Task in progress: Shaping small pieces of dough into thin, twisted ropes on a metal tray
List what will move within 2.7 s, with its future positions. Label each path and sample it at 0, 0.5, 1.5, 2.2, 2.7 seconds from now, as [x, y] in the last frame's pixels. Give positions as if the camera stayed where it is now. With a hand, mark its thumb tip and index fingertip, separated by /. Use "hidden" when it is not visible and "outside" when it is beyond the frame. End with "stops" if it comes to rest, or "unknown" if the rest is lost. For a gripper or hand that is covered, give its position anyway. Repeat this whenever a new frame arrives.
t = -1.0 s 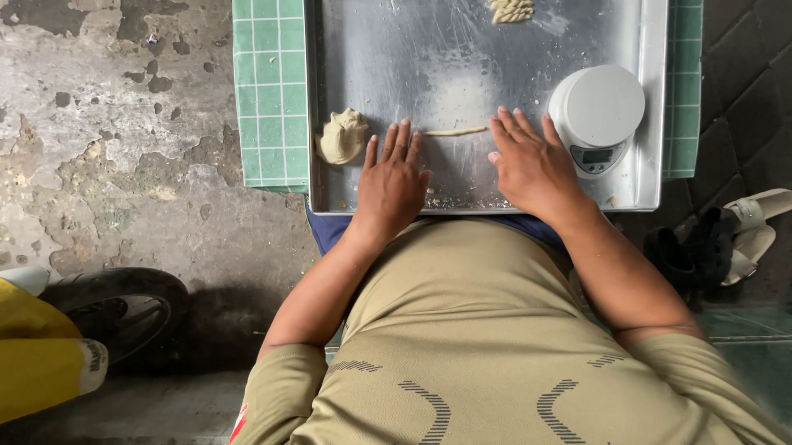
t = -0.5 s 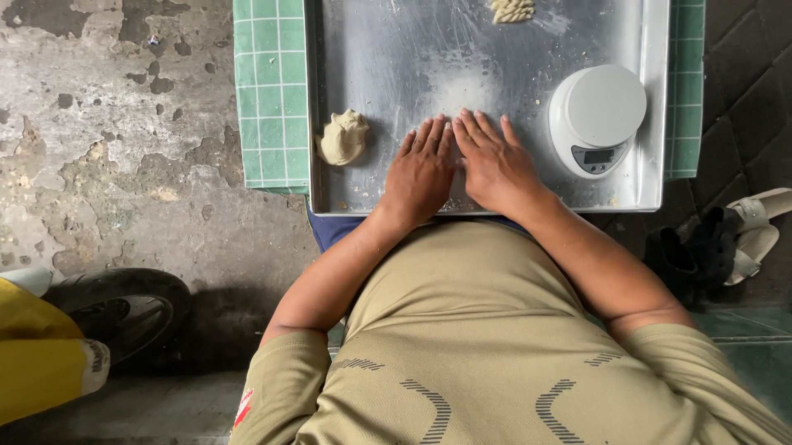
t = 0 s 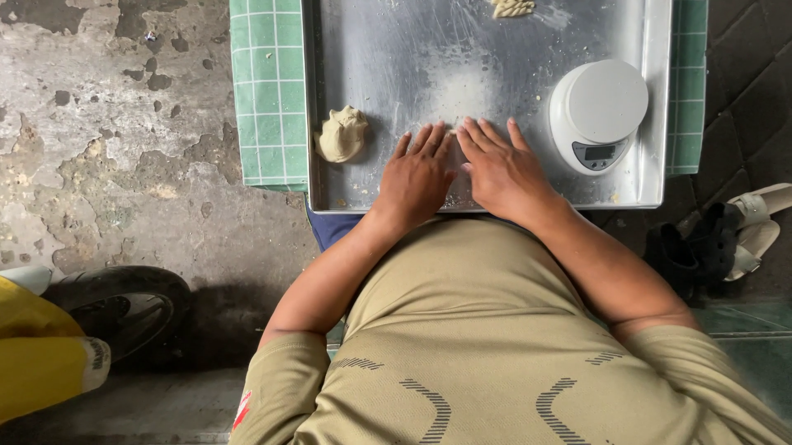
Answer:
thin dough rope: hidden hidden [446, 126] [436, 135] [431, 136]
left hand: [453, 176]/[448, 136] [456, 177]/[451, 136] [434, 159]/[432, 119] [425, 163]/[425, 128] [424, 174]/[423, 134]
right hand: [465, 165]/[461, 130] [467, 168]/[460, 134] [480, 150]/[481, 117] [443, 161]/[440, 123] [443, 177]/[441, 134]

